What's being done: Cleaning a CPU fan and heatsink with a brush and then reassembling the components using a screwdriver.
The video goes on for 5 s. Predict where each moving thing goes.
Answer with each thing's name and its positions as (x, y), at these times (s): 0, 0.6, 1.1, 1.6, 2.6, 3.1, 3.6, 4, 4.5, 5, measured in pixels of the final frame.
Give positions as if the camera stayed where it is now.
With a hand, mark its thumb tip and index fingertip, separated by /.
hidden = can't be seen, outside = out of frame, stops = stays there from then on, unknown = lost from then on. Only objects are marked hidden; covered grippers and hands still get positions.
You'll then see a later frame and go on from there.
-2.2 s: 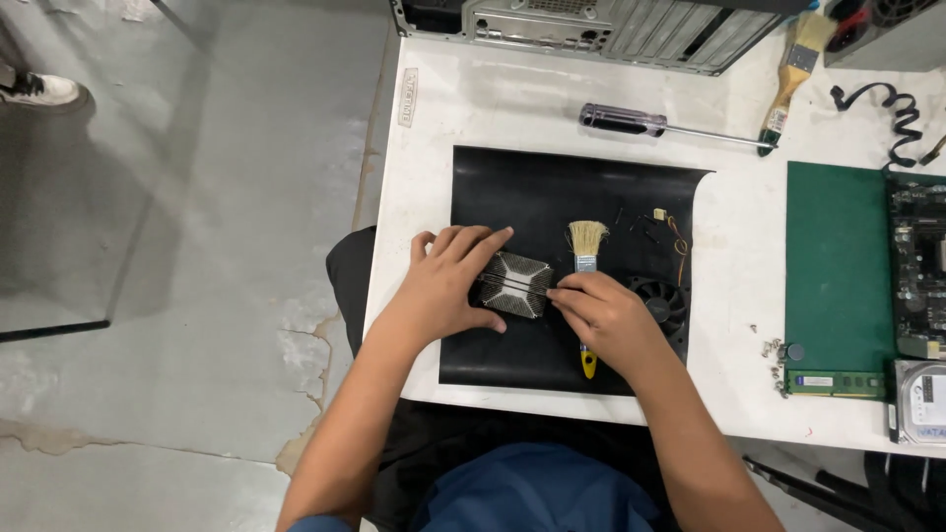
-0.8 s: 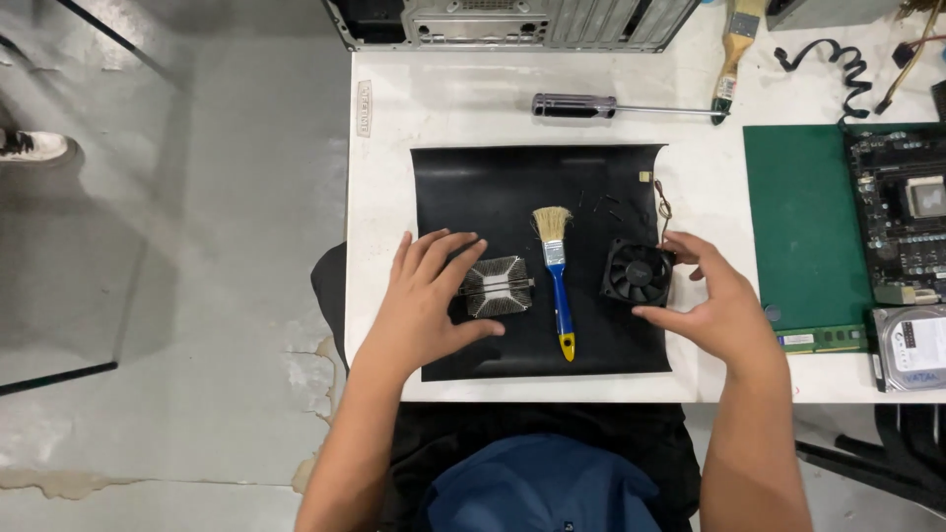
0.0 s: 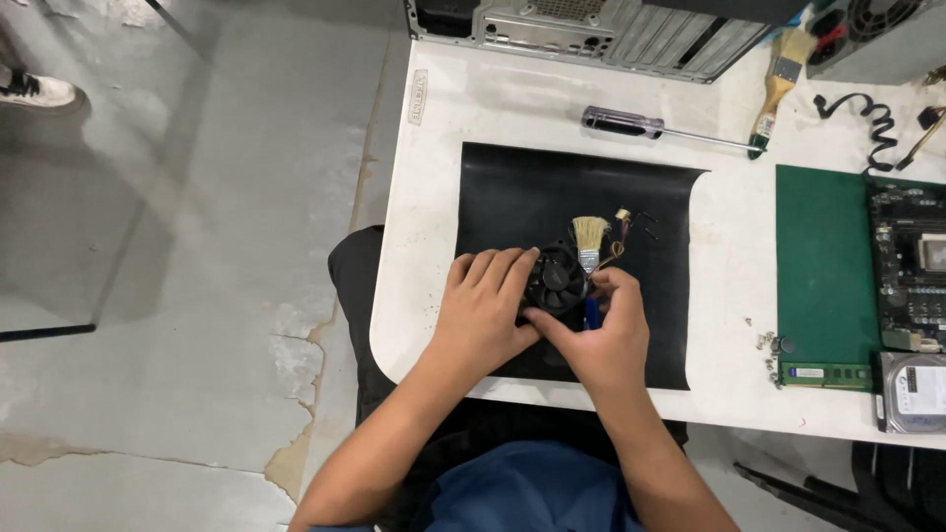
black CPU fan: (554, 279) (547, 293) (558, 290) (601, 283) (517, 289) (523, 290) (525, 288) (527, 287) stops
left hand: (533, 319)/(534, 252) (538, 337)/(536, 234) (498, 357)/(466, 221) (498, 367)/(470, 240) (477, 349)/(471, 238) (510, 340)/(498, 255) (503, 329)/(500, 254) (501, 330)/(492, 256) stops
right hand: (531, 311)/(599, 272) (576, 344)/(572, 235) (580, 336)/(560, 249) (610, 336)/(577, 234) (562, 299)/(500, 298) (564, 320)/(544, 262) (547, 327)/(536, 251) (543, 324)/(536, 254) stops

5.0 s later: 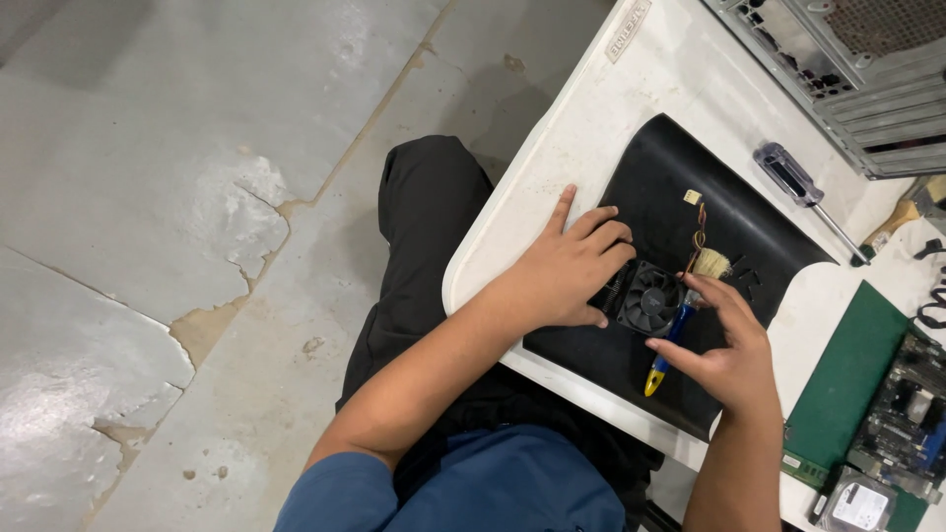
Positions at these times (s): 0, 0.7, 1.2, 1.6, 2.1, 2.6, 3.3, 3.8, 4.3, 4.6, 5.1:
black CPU fan: (650, 300) (649, 299) (651, 299) (651, 298) (651, 298) (651, 298) (685, 302) (660, 300) (673, 304) (673, 304) (688, 311)
left hand: (598, 325)/(629, 252) (604, 327)/(630, 255) (597, 335)/(633, 247) (555, 215)/(566, 241) (536, 266)/(608, 196) (575, 227)/(588, 200) (715, 328)/(748, 251) (640, 351)/(702, 258) (608, 330)/(656, 226) (616, 340)/(660, 241) (646, 337)/(711, 276)
right hand: (651, 342)/(685, 278) (654, 344)/(696, 272) (660, 358)/(725, 276) (732, 357)/(749, 329) (696, 361)/(725, 295) (784, 339)/(800, 320) (785, 307)/(782, 305) (764, 307)/(757, 306) (751, 341)/(760, 322) (757, 348)/(768, 326) (687, 350)/(749, 304)

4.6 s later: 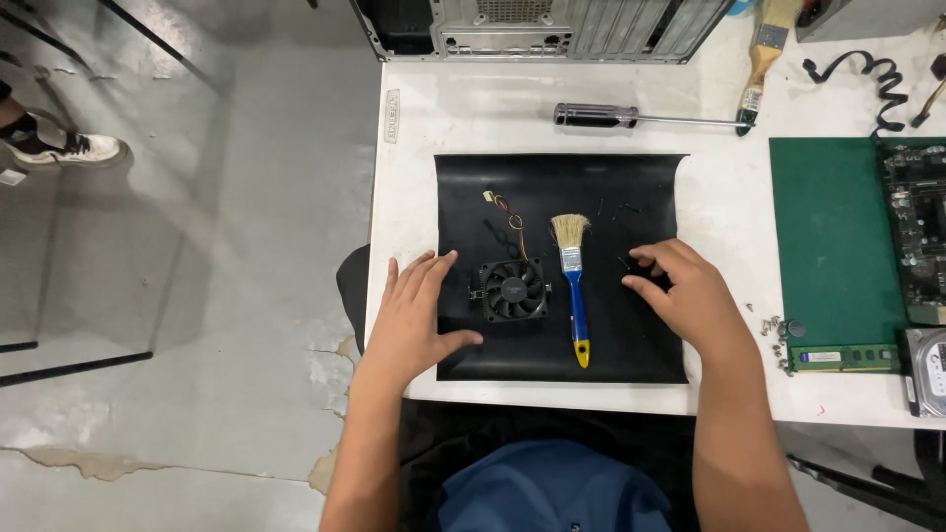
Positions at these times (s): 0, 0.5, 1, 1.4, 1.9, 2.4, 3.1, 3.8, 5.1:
black CPU fan: (513, 290) (523, 289) (547, 273) (513, 299) (521, 295) (515, 298) (514, 297) (507, 313) (510, 293)
left hand: (479, 344)/(454, 254) (496, 330)/(495, 259) (487, 350)/(453, 270) (478, 373)/(454, 251) (519, 339)/(482, 269) (497, 315)/(485, 283) (525, 344)/(478, 268) (479, 335)/(463, 282) (478, 336)/(470, 269)
right hand: (631, 280)/(633, 255) (513, 326)/(556, 258) (539, 318)/(529, 239) (535, 325)/(489, 272) (530, 336)/(491, 262) (542, 339)/(511, 268) (492, 328)/(520, 239) (524, 353)/(498, 262) (510, 328)/(508, 258)

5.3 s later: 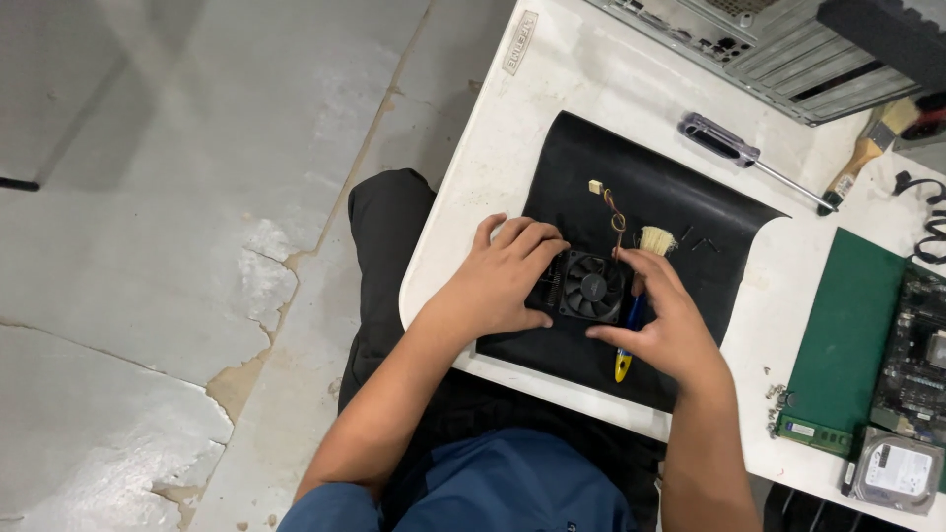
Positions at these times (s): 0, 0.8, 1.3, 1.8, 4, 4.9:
black CPU fan: (591, 287) (586, 289) (579, 297) (579, 303) (577, 292) (577, 292)
left hand: (544, 324)/(560, 247) (549, 314)/(567, 242) (551, 311)/(576, 234) (566, 292)/(580, 225) (425, 285)/(410, 264) (700, 227)/(704, 229)
right hand: (592, 330)/(617, 253) (605, 321)/(626, 245) (612, 322)/(634, 245) (611, 327)/(629, 256) (350, 244)/(283, 174) (706, 319)/(712, 307)

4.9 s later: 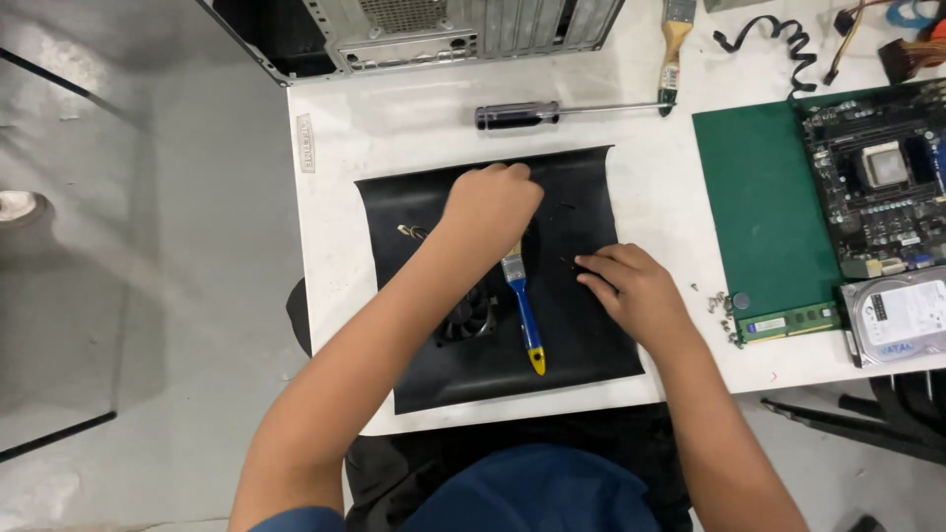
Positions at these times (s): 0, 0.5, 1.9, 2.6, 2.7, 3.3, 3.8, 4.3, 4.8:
left hand: (517, 209)/(519, 210) (525, 198)/(527, 204) (547, 202)/(551, 215) (423, 328)/(426, 315) (421, 345)/(424, 329) (433, 353)/(436, 337) (441, 307)/(443, 291) (549, 221)/(552, 226) (548, 211)/(551, 196)
right hand: (580, 279)/(583, 265) (579, 275)/(580, 266) (495, 328)/(501, 335) (527, 289)/(525, 286) (528, 289)/(528, 284) (539, 301)/(536, 287) (589, 248)/(591, 236) (589, 213)/(582, 203) (594, 233)/(593, 226)

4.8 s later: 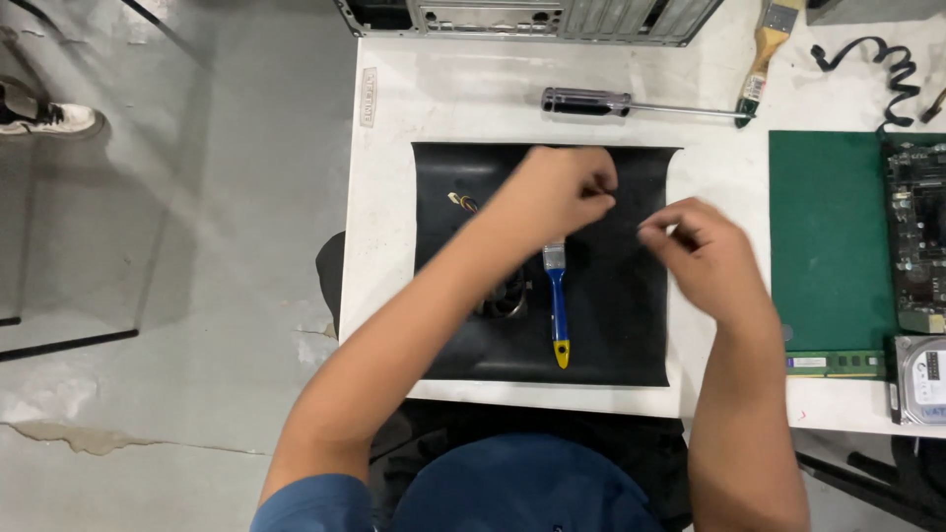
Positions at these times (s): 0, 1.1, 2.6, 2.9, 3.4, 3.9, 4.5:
black CPU fan: (507, 297) (507, 297) (507, 297) (507, 297) (507, 297) (507, 297) (494, 282)
clear-handled screwdriver: (625, 103) (625, 103) (625, 103) (625, 103) (607, 94) (667, 148) (594, 202)
left hand: (602, 198)/(608, 183) (456, 269)/(458, 257) (412, 260)/(415, 235) (325, 242)/(385, 265) (443, 306)/(422, 252) (478, 298)/(458, 254) (505, 323)/(489, 246)
right hand: (645, 229)/(645, 221) (518, 236)/(528, 246) (627, 251)/(628, 255) (755, 258)/(757, 315) (600, 110)/(604, 56) (622, 171)/(683, 105) (573, 240)/(592, 167)

